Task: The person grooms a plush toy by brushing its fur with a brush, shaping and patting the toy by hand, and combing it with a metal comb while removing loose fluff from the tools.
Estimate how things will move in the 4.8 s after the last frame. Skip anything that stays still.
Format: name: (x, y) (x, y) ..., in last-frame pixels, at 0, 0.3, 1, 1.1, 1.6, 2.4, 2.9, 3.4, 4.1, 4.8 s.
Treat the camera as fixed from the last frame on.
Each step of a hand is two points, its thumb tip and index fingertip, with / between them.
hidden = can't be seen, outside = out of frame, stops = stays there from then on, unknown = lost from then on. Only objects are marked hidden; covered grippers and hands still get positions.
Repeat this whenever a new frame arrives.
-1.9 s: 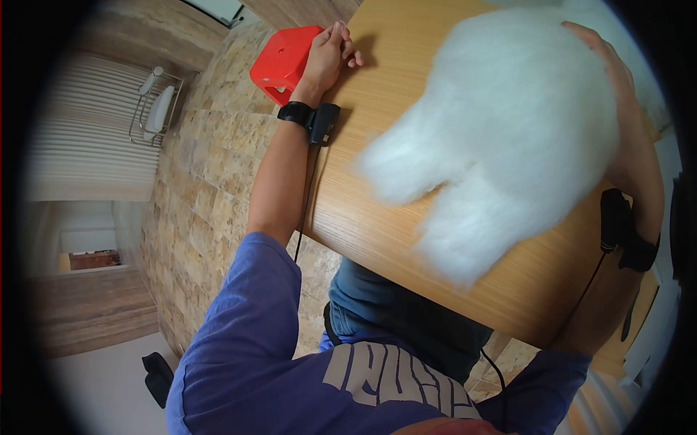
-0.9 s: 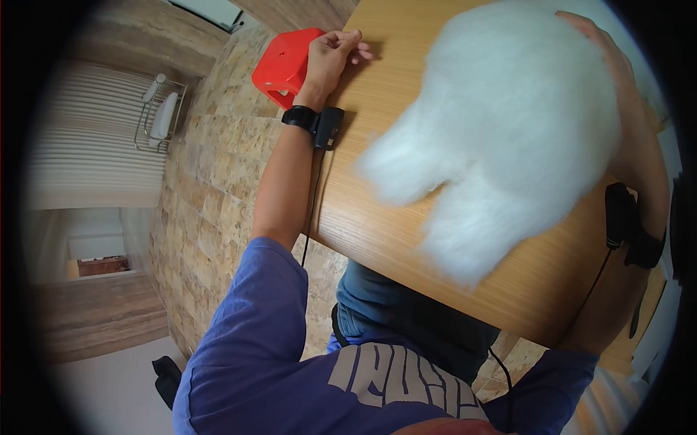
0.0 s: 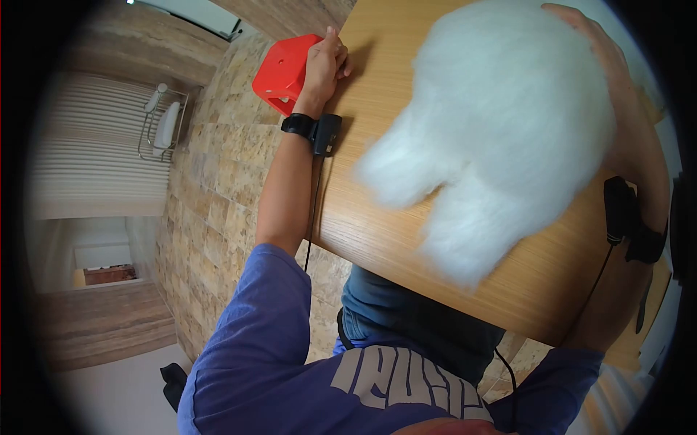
white fluffy plush dog: (501, 125) (501, 127) (506, 129) (507, 128) (510, 123) (535, 124) (506, 143) (511, 146) (505, 158) (525, 102)
left hand: (333, 27)/(334, 53) (327, 31)/(336, 47) (336, 29)/(350, 56) (337, 33)/(348, 55) (357, 36)/(362, 33) (461, 137)/(455, 60) (359, 195)/(362, 181) (290, 88)/(299, 84) (335, 175)/(336, 163) (375, 39)/(374, 33)
right hand: (542, 83)/(544, 18) (536, 85)/(542, 18) (561, 135)/(548, 21) (585, 117)/(565, 33) (562, 88)/(550, 12) (559, 96)/(544, 18) (532, 116)/(543, 20) (542, 151)/(548, 26) (547, 142)/(535, 30) (561, 96)/(548, 7)

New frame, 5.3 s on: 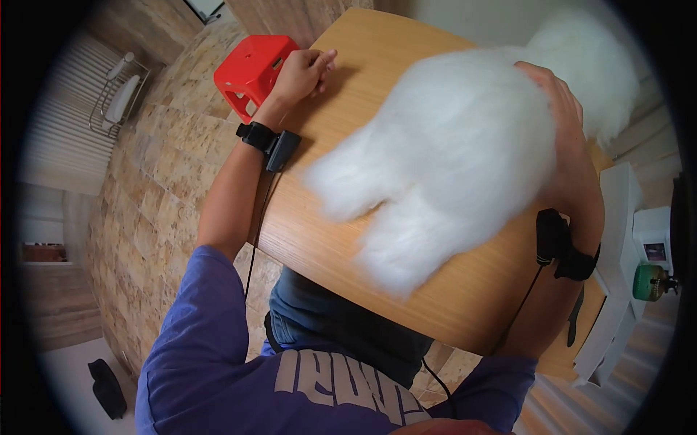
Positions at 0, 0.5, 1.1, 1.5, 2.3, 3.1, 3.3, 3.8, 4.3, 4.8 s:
white fluffy plush dog: (466, 145) (467, 145) (471, 145) (483, 151) (562, 251) (574, 281) (571, 272) stops
small clump of white fluff: hidden (331, 47) (363, 75) stops
left hand: (336, 51)/(330, 73) (339, 51)/(336, 58) (415, 144)/(435, 74) (389, 184)/(401, 120) (410, 347)/(407, 338) (597, 268)/(626, 239) (564, 256)/(598, 217) (471, 270)/(474, 264) (563, 207)/(564, 193) (584, 207)/(606, 194)
right hand: (506, 140)/(513, 69) (504, 131)/(508, 71) (501, 129)/(507, 66) (512, 138)/(516, 74) (601, 233)/(618, 194) (617, 251)/(623, 220) (615, 241)/(620, 211) (621, 234)/(625, 209) (619, 244)/(626, 220) (603, 245)/(614, 223)

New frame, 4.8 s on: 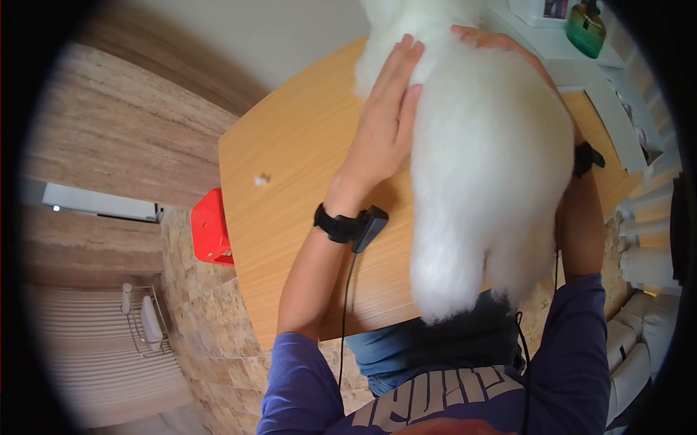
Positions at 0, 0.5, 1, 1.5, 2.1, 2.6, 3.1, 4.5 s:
white fluffy plush dog: (485, 141) (479, 142) (469, 138) (467, 130) (456, 131) (449, 125) (420, 116) (440, 97)
left hand: (421, 88)/(425, 53) (377, 103)/(376, 100) outside (385, 51)/(385, 38) (378, 124)/(380, 116) (364, 40)/(353, 10) (407, 79)/(423, 45) (416, 71)/(426, 45)
right hand: (485, 79)/(466, 53) (476, 76)/(459, 54) (488, 80)/(458, 58) (491, 81)/(458, 60) (478, 73)/(457, 72) (470, 83)/(446, 68) outside outside

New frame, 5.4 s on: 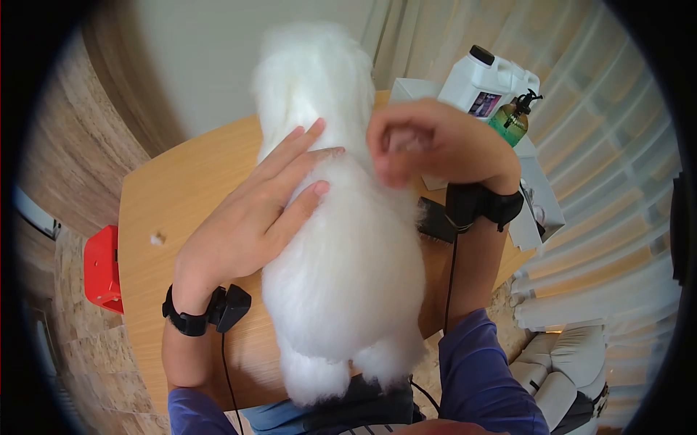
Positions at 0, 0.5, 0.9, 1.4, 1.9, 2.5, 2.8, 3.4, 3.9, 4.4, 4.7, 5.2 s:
left hand: (321, 190)/(333, 157) (317, 188)/(333, 156) (319, 189)/(335, 157) (319, 189)/(334, 158) (320, 190)/(328, 159) (310, 188)/(322, 141) (310, 189)/(322, 139) (306, 193)/(316, 156) (302, 193)/(303, 161) (302, 192)/(311, 148) (299, 193)/(307, 162) (303, 193)/(307, 159)
right hand: (384, 155)/(382, 155) (351, 91)/(352, 82) (372, 153)/(380, 165) (377, 64)/(369, 49) (335, 116)/(355, 123) (392, 174)/(389, 182) (344, 87)/(336, 47) (350, 143)/(338, 131) (372, 188)/(369, 182) (400, 92)/(390, 108) (403, 46)/(395, 76) (379, 61)/(376, 57)

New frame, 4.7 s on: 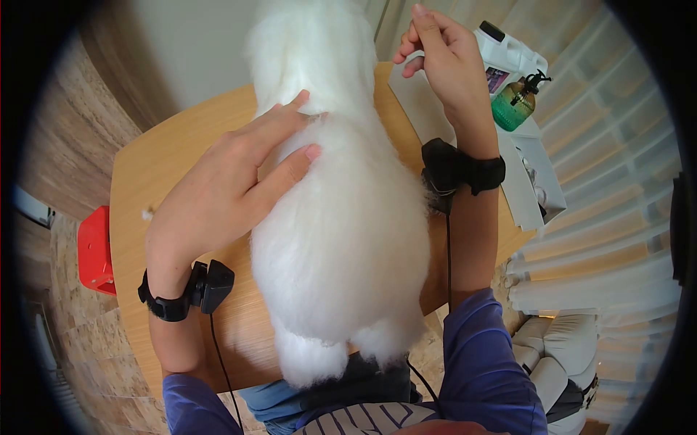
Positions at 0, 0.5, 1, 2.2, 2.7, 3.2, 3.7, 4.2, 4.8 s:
white fluffy plush dog: (335, 188) (337, 189) (336, 189) (334, 189) (334, 192) (328, 195) (326, 208) stops
left hand: (300, 154)/(310, 122) (305, 154)/(309, 119) (300, 154)/(313, 108) (305, 155)/(307, 125) (299, 155)/(303, 120) (296, 153)/(302, 122) (257, 111)/(271, 83) (240, 136)/(249, 138) (239, 112)/(237, 75)
right hand: (416, 10)/(405, 39) (389, 23)/(386, 20) (355, 100)/(374, 119) (343, 92)/(323, 78) (366, 144)/(375, 141) (395, 266)/(396, 256) (319, 135)/(303, 87) (365, 363)/(326, 318) (285, 217)/(264, 207)

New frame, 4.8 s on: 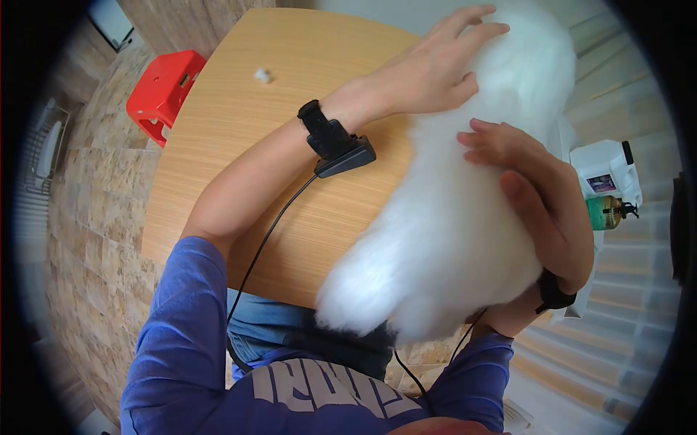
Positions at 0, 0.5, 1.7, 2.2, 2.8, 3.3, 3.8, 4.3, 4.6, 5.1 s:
left hand: (480, 63)/(499, 39) (471, 77)/(489, 69) (457, 81)/(498, 83) (504, 89)/(501, 95) (567, 95)/(566, 96) (612, 87)/(613, 80) outside (345, 43)/(337, 41) (273, 67)/(272, 69) (285, 60)/(260, 73)
right hand: (513, 178)/(488, 153) (515, 170)/(487, 151) (520, 166)/(489, 150) (533, 151)/(515, 149) (613, 161)/(590, 155) (636, 148)/(577, 106) (655, 152)/(614, 96) (631, 153)/(611, 111) (611, 156)/(601, 119) (624, 187)/(612, 171)

